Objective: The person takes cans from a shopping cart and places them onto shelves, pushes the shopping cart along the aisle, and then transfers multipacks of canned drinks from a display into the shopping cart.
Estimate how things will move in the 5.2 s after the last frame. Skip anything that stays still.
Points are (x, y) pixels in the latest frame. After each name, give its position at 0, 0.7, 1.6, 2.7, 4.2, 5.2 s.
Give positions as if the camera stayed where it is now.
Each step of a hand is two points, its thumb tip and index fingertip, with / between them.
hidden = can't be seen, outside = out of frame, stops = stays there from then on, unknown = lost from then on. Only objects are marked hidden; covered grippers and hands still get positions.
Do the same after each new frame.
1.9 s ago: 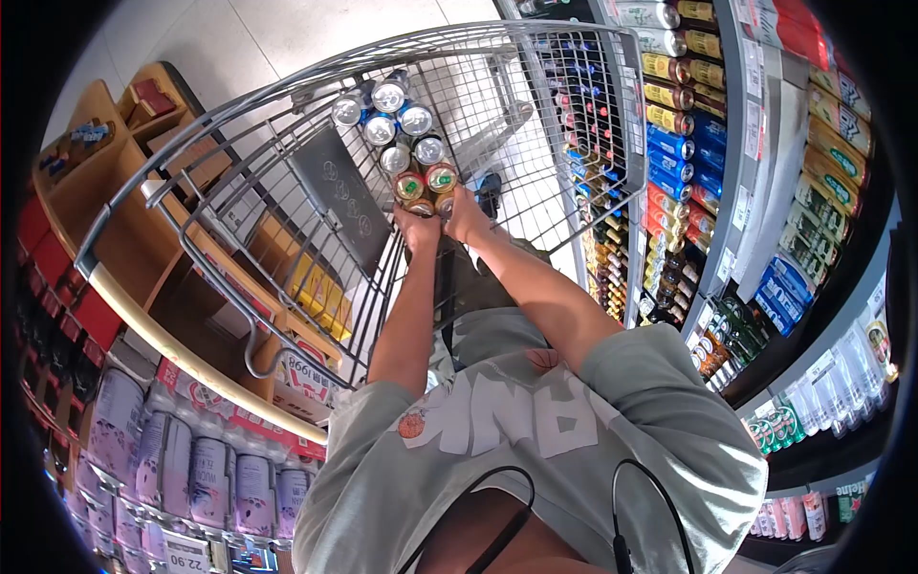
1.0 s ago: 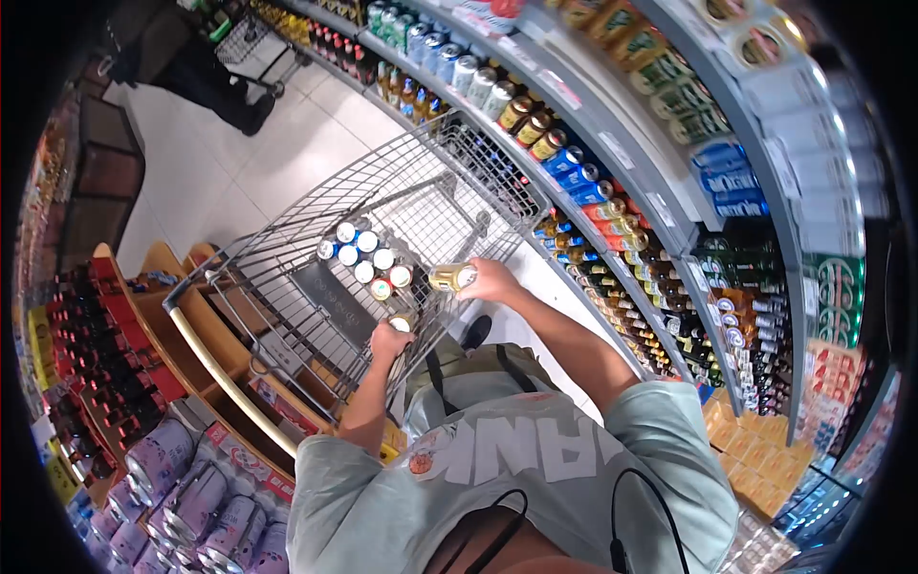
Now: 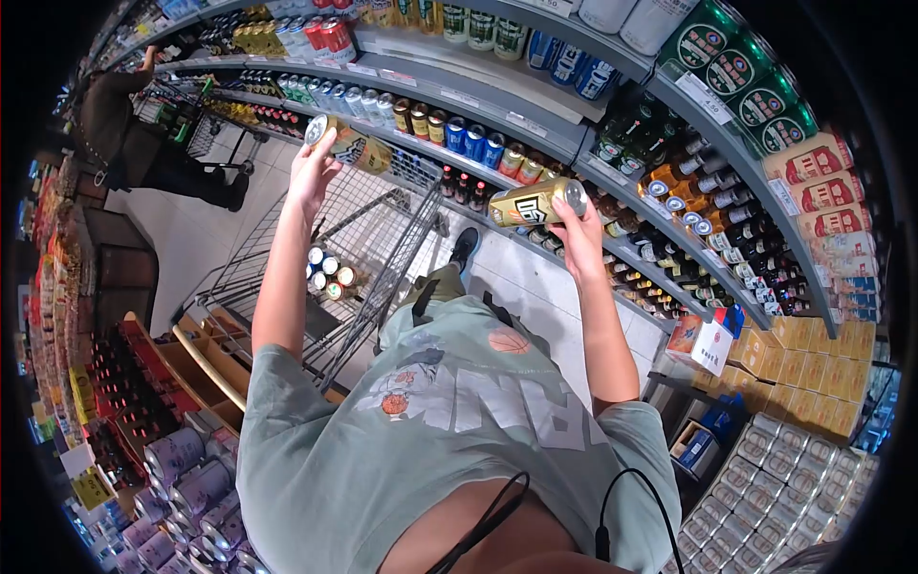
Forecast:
gold can with silver lid: (349, 146) (365, 19) (357, 17) (349, 3) hidden hidden
gold can with silver lid: (536, 202) (456, 59) (390, 45) (374, 44) hidden (377, 49)
left hand: (331, 134)/(329, 140) (364, 26)/(363, 20) (357, 31)/(367, 9) (353, 26)/(345, 8) (333, 300)/(319, 301) (342, 285)/(327, 290)
right hand: (557, 199)/(559, 189) (444, 48)/(463, 37) (366, 34)/(400, 25) (353, 36)/(374, 33) (453, 267)/(453, 252) (340, 278)/(340, 261)

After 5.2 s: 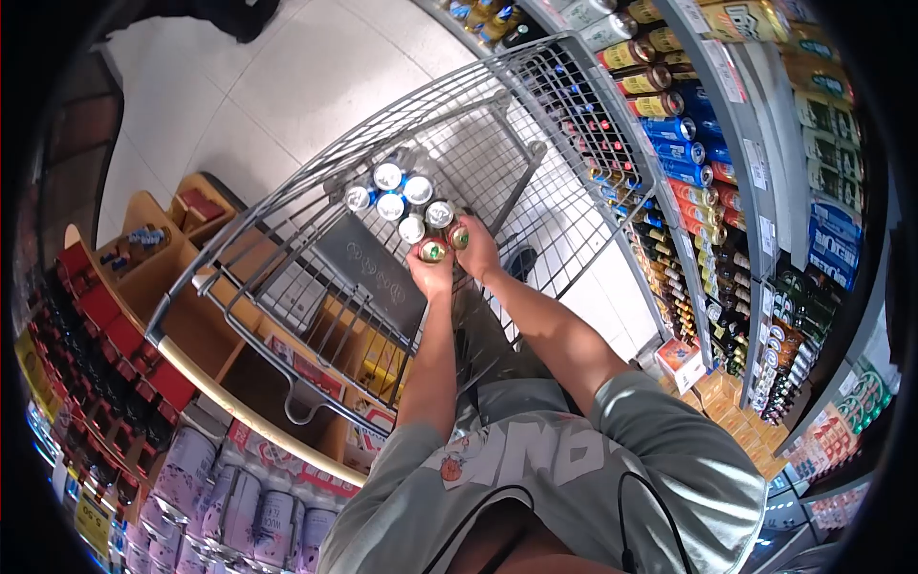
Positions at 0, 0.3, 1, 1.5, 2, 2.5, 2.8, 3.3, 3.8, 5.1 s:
gold can with red rim and green logo: (432, 251) (445, 268) (674, 279) (850, 202) (821, 119) (784, 84) (761, 60) (766, 70) (762, 62) (762, 62)
gold can with red rim and green logo: (459, 235) (488, 248) (693, 346) (738, 350) (824, 251) (802, 130) (780, 106) stops
left hand: (452, 250)/(421, 246) (464, 273)/(432, 268) (692, 319)/(678, 281) (864, 241)/(871, 196) (837, 147)/(849, 134) (812, 101)/(820, 103) (790, 75)/(798, 70) (809, 89)/(810, 63) (744, 215)/(738, 228) (512, 315)/(502, 314)
right hand: (458, 245)/(462, 217) (491, 262)/(496, 234) (696, 381)/(713, 356) (741, 384)/(760, 364) (831, 289)/(851, 268) (832, 146)/(832, 123) (813, 103)/(814, 91) (811, 101)/(794, 96) (807, 270)/(799, 277) (599, 340)/(601, 338)

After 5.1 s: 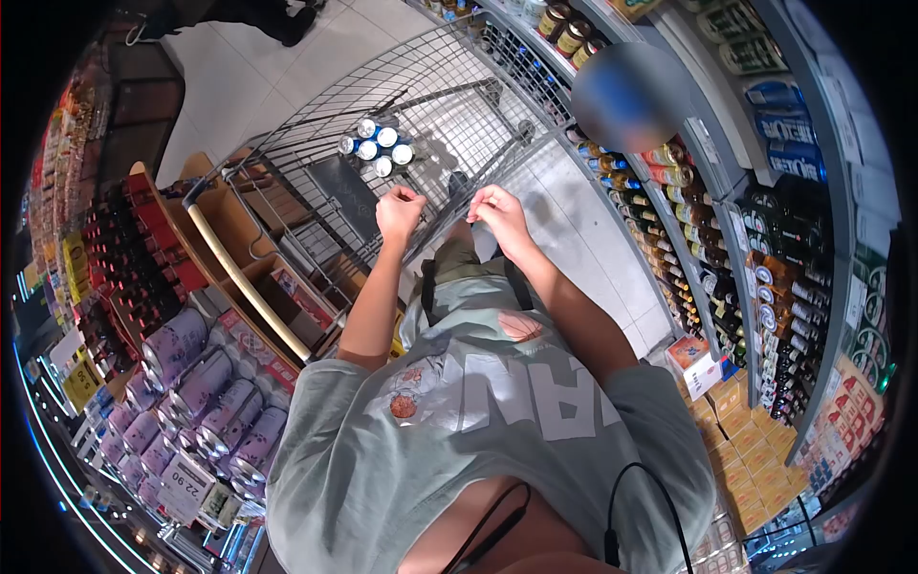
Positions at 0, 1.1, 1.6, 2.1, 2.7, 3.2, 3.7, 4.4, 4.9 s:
pale green beer can: (383, 166) (385, 166) (411, 183) (543, 133) (723, 68) (688, 28) (673, 21) (678, 25) (665, 23)
pale green beer can: (402, 154) (405, 153) (470, 133) (696, 222) (768, 161) (713, 72) (686, 51) (694, 54) (691, 57)
left hand: (419, 199)/(413, 200) (394, 164)/(372, 165) (418, 188)/(393, 181) (540, 153)/(529, 113) (736, 93)/(764, 75) (700, 24)/(695, 4) (691, 19)/(692, 5) (694, 16)/outside (591, 194)/(585, 194)
right hand: (474, 203)/(474, 201) (399, 162)/(408, 141) (462, 148)/(481, 123) (695, 259)/(728, 231) (782, 184)/(803, 167) (735, 76)/(744, 60) (707, 42)/(711, 37) (741, 66)/(740, 70) (660, 218)/(653, 226)

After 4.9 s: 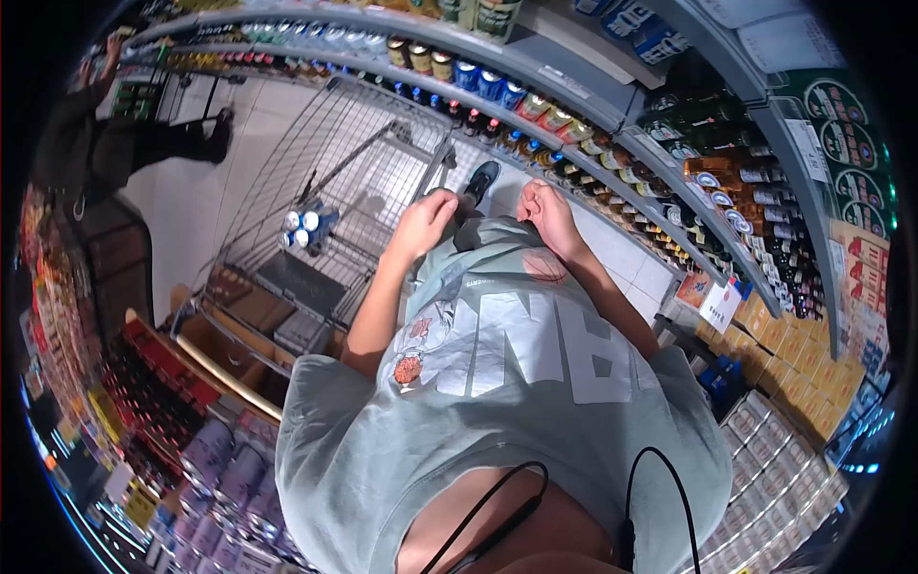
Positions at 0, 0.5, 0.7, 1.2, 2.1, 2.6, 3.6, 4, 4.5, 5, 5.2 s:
blue beer can: (301, 238) (301, 238) (301, 238) (303, 240) (315, 246) (354, 240) (575, 30) (542, 29) stops
blue beer can: (313, 221) (313, 221) (313, 221) (313, 221) (339, 213) (482, 217) (651, 85) (593, 47) (577, 43) stops
left hand: (453, 202)/(454, 203) (354, 299)/(356, 288) (328, 281)/(321, 274) (316, 243)/(297, 248) (322, 241)/(306, 249) (353, 240)/(334, 237) (586, 43)/(609, 8) (550, 26)/outside (540, 27)/outside (549, 20)/outside (479, 90)/(477, 80)
right hand: (534, 186)/(529, 199) (439, 282)/(435, 290) (419, 271)/(415, 276) (315, 234)/(311, 216) (340, 222)/(331, 199) (486, 244)/(507, 199) (652, 102)/(686, 69) (598, 43)/(618, 20) (568, 35)/(602, 13) (608, 46)/(632, 45) (630, 113)/(615, 119)

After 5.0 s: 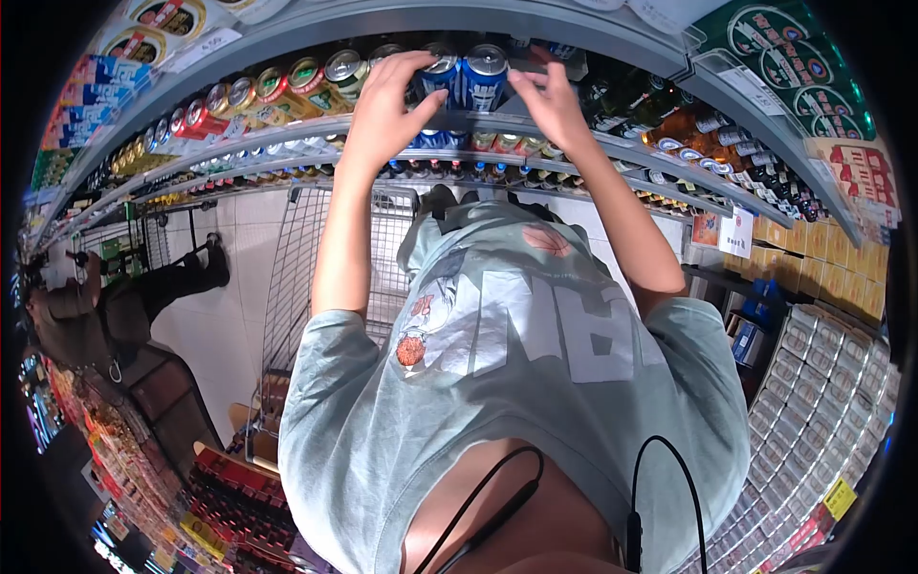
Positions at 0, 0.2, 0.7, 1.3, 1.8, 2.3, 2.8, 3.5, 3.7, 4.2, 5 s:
blue beer can: (319, 339) (319, 339) (319, 339) (316, 339) (324, 330) (349, 327) (340, 331) (546, 149) (558, 96) (526, 92) (534, 88)
blue beer can: (321, 322) (321, 322) (321, 322) (321, 322) (317, 322) (346, 308) (499, 333) (622, 277) (629, 198) (581, 93) (567, 91)
left hand: (440, 91)/(434, 55) (416, 181)/(410, 170) (412, 350)/(407, 343) (317, 354)/(299, 345) (318, 341)/(304, 331) (339, 339)/(326, 328) (346, 350)/(335, 331) (549, 177)/(598, 153) (557, 109)/(601, 85) (519, 81)/(556, 67) (532, 84)/(534, 50)
right hand: (511, 77)/(536, 57) (562, 136)/(550, 146) (540, 290)/(534, 302) (375, 332)/(395, 339) (319, 333)/(299, 328) (345, 319)/(329, 307) (509, 362)/(506, 336) (641, 309)/(639, 278) (649, 233)/(651, 183) (595, 113)/(583, 74) (571, 102)/(567, 59)

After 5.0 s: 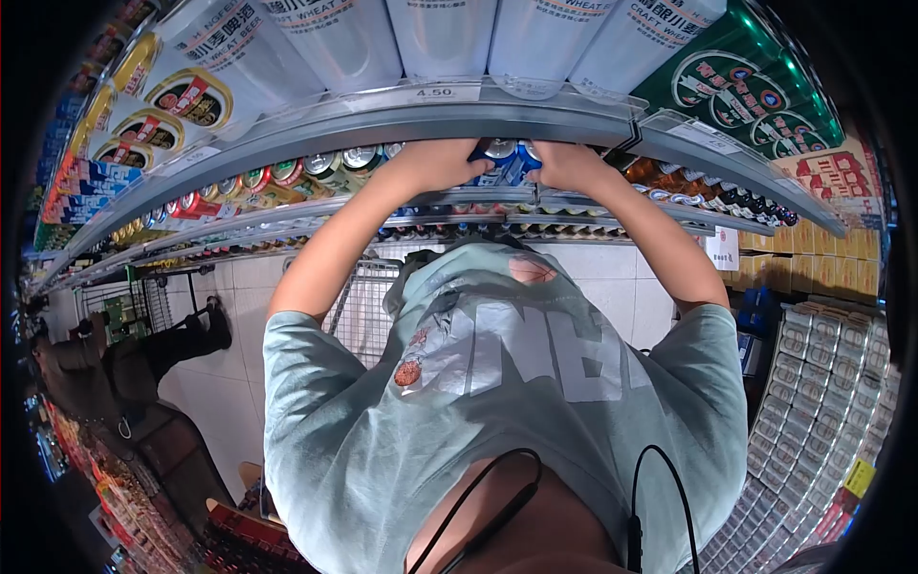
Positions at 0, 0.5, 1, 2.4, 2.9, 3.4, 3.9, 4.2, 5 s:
wire shopping cart: (361, 309) (361, 309) (361, 309) (366, 430) (379, 419) (411, 401) (445, 379) (468, 366) (544, 331)
left hand: (491, 167)/(491, 130) (301, 371)/(276, 376) (334, 505)/(326, 520) (378, 524)/(348, 515) (389, 527)/(358, 514) (407, 518)/(377, 503) (415, 502)/(389, 482) (430, 487)/(415, 477) (536, 440)/(523, 432)
right hand: (533, 172)/(525, 129) (519, 237)/(502, 187) (512, 354)/(499, 324) (526, 512)/(526, 496) (538, 522)/(537, 505) (583, 514)/(584, 499) (606, 513)/(607, 499) (614, 511)/(616, 497) (652, 495)/(653, 482)

